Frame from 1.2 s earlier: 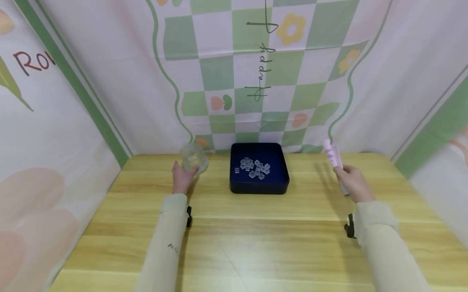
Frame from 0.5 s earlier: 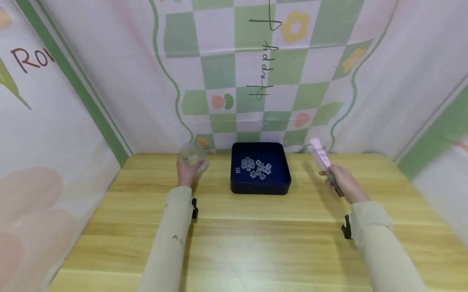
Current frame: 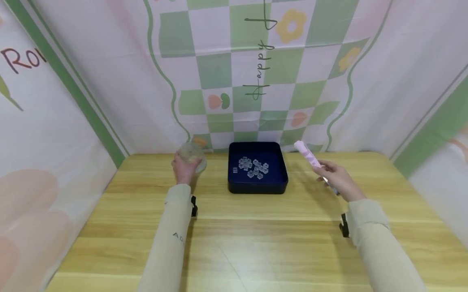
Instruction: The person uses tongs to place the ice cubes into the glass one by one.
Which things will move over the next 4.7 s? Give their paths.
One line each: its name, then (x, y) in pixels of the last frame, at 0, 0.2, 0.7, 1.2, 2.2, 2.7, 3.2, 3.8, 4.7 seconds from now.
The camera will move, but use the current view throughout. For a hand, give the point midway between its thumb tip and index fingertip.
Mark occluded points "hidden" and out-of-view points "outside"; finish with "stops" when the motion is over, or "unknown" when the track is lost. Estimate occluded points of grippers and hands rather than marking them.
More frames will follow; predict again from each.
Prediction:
clear textured glass: (192, 158) (193, 158) (196, 161) (200, 165) (206, 173) (208, 178) (210, 180) (211, 182) (214, 188)
pink tongs: (314, 163) (308, 162) (301, 160) (291, 162) (281, 172) (279, 175) stops
left hand: (199, 155) (202, 155) (206, 158) (209, 162) (214, 171) (217, 175) (219, 177) (218, 179) (221, 184)
right hand: (324, 164) (321, 166) (316, 164) (305, 167) (296, 174) (293, 179) stops

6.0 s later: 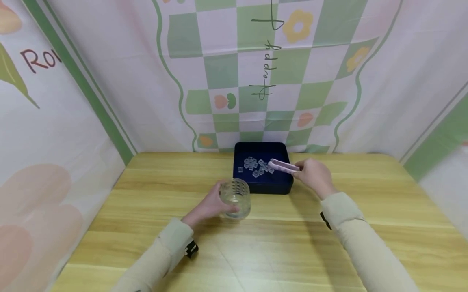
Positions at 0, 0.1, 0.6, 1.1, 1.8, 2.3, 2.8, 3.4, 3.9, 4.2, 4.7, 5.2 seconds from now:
clear textured glass: (235, 199) (237, 199) (246, 201) (253, 201) (256, 201) stops
pink tongs: (290, 169) (290, 169) (292, 168) (285, 170) (280, 186) (281, 189) (281, 190) (280, 176) (288, 168) (288, 170) (286, 171) (284, 172)
clear ice cube: (271, 163) (271, 163) (271, 161) (262, 163) (256, 184) (257, 187) (258, 189) hidden hidden hidden hidden hidden
left hand: (244, 194) (246, 194) (253, 195) (260, 195) (264, 195) stops
right hand: (303, 171) (303, 171) (306, 171) (302, 173) (298, 187) (298, 190) (297, 191) (298, 179) (303, 172) (303, 176) stops

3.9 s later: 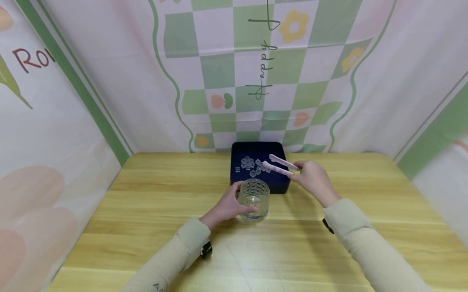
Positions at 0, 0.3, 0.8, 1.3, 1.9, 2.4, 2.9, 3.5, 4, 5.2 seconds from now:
pink tongs: (285, 167) (285, 170) (283, 170) (281, 171) (280, 172) (280, 172) (282, 172) (285, 172) (285, 173) (280, 175)

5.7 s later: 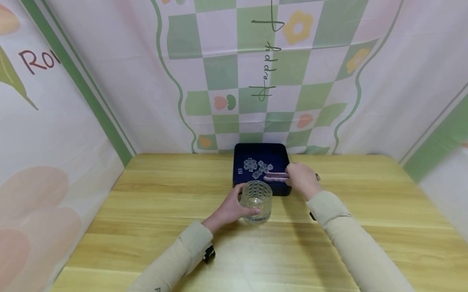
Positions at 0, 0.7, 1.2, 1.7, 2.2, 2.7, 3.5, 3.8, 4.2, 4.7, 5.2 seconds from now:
pink tongs: (282, 178) (282, 177) (287, 175) (285, 175) (278, 185) (278, 192) (278, 192) (277, 192) (276, 184) (282, 166) (282, 171)
clear ice cube: (266, 177) (265, 176) (267, 171) (265, 169) (254, 182) (253, 190) hidden hidden hidden hidden hidden
right hand: (299, 181) (299, 182) (302, 178) (304, 178) (297, 187) (296, 193) (295, 194) (295, 194) (293, 186) (299, 170) (298, 175)

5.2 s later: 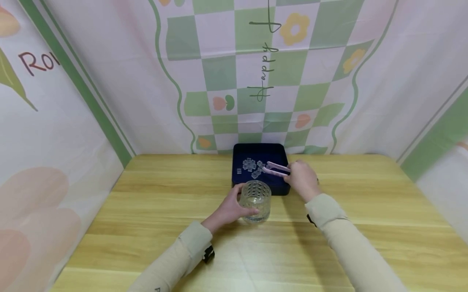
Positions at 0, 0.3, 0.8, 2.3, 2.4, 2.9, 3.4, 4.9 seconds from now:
pink tongs: (281, 170) (280, 171) (278, 172) (283, 172) (284, 172) (280, 179) (275, 188) (275, 190)
clear ice cube: hidden hidden (264, 170) (265, 166) (266, 166) (259, 172) (250, 185) hidden
right hand: (297, 175) (296, 176) (294, 177) (299, 176) (300, 176) (299, 182) (292, 190) (292, 192)

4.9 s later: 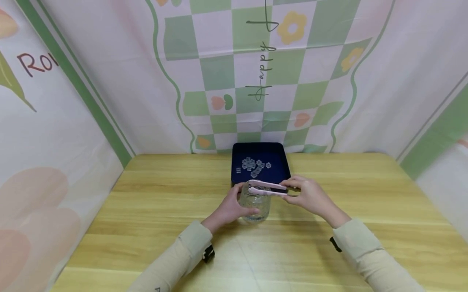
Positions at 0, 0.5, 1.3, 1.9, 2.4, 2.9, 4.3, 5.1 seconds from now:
pink tongs: (274, 189) (273, 180) (283, 165) (281, 167) (278, 167) (279, 168) (280, 172) (278, 186)
clear ice cube: (268, 165) (268, 165) (268, 165) (268, 165) (268, 165) (267, 165) (259, 164) (255, 183)
right hand: (291, 191) (290, 183) (297, 170) (295, 172) (293, 171) (294, 173) (299, 178) (297, 188)

